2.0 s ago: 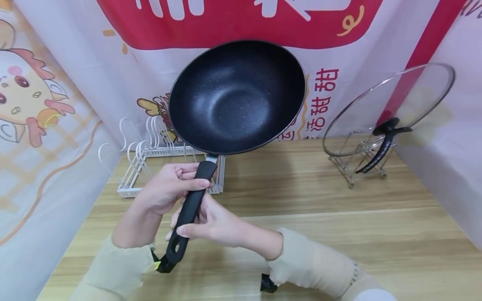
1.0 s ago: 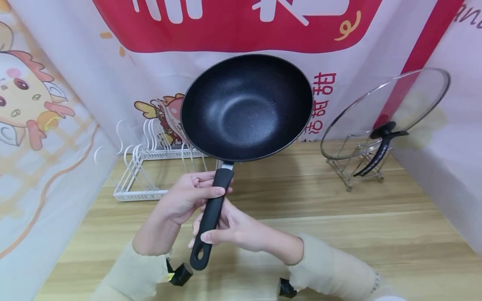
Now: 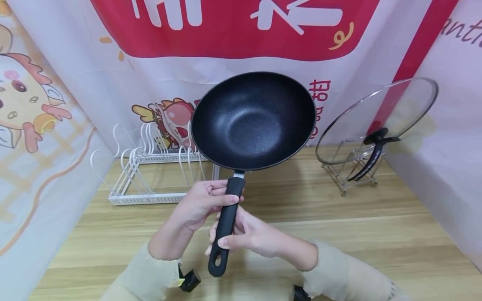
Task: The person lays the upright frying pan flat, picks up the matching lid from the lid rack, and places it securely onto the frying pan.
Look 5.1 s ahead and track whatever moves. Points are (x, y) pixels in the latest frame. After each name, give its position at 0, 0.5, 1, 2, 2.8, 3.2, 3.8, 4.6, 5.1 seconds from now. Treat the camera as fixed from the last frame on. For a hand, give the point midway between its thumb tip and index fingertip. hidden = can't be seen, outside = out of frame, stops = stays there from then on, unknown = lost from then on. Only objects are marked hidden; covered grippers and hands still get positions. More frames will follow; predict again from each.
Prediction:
black frying pan: (253, 126) (258, 131) (260, 135) (261, 143) (261, 147) (262, 150) (262, 154) (262, 156) (261, 161)
left hand: (235, 193) (243, 194) (246, 197) (249, 201) (249, 202) (250, 204) (249, 205) (252, 210) (252, 214)
right hand: (210, 227) (223, 231) (228, 232) (231, 235) (229, 232) (230, 232) (230, 234) (233, 239) (234, 244)

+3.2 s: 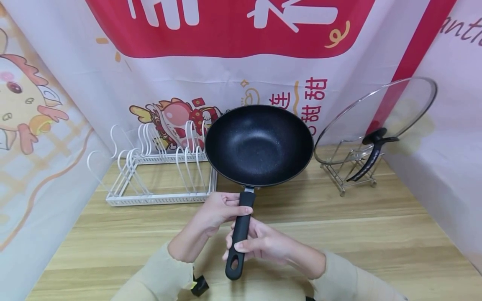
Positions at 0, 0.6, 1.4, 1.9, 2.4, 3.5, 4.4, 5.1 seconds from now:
black frying pan: (259, 150) (259, 154) (260, 157) (258, 161) (258, 163) (259, 169) stops
left hand: (247, 205) (247, 206) (249, 211) (249, 215) (251, 217) (253, 223) (255, 224) (257, 224)
right hand: (227, 234) (227, 235) (230, 240) (230, 245) (232, 246) (236, 253) (239, 255) (242, 254)

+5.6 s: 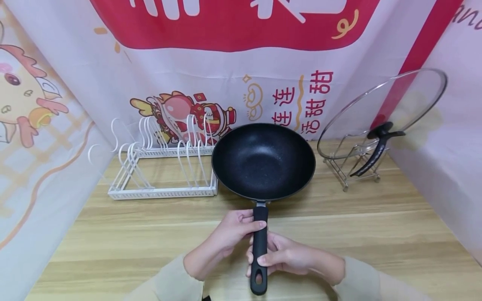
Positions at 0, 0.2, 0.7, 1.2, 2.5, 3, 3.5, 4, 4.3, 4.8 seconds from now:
left hand: (260, 218) (261, 217) (261, 218) (263, 218) (259, 224) (256, 224) (253, 223) (262, 202) (276, 188) (304, 169)
right hand: (249, 251) (250, 250) (253, 250) (255, 252) (257, 257) (261, 257) (271, 257) (287, 235) (303, 214) (337, 183)

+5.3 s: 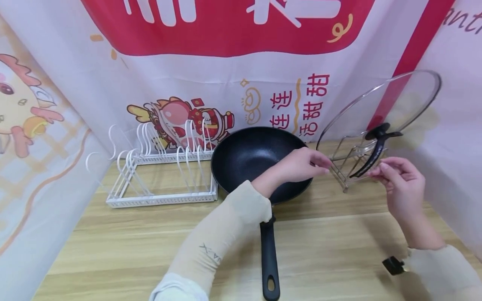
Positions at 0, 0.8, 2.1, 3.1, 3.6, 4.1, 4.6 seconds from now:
metal wire lid rack: (351, 165) (351, 165) (351, 165) (359, 165) (364, 166) stops
left hand: (326, 167) (346, 161) (362, 159) (360, 161) (357, 161) stops
right hand: (375, 163) (363, 176) (355, 179) (355, 181) (353, 183) (353, 184) (353, 187)

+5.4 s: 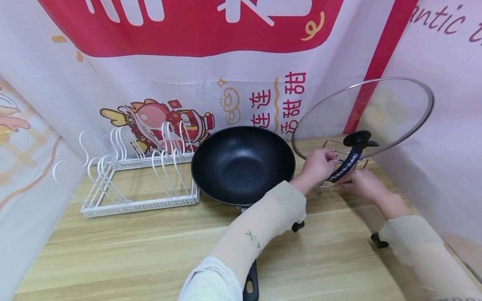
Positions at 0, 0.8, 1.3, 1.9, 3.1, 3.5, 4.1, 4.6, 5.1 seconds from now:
right hand: (333, 186) (333, 186) (333, 186) (342, 181) (350, 153) (345, 158) (339, 163) stops

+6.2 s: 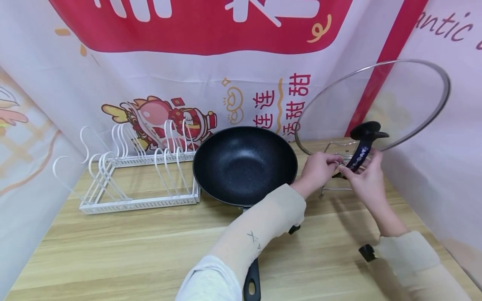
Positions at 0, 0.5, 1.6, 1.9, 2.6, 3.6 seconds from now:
glass lid with black handle: (372, 110) (375, 106) (374, 100) (375, 98) (376, 92) (369, 87)
left hand: (335, 161) (337, 165) (340, 164) (339, 163) (331, 157) (308, 155)
right hand: (349, 157) (352, 154) (354, 151) (355, 149) (355, 146) (351, 142)

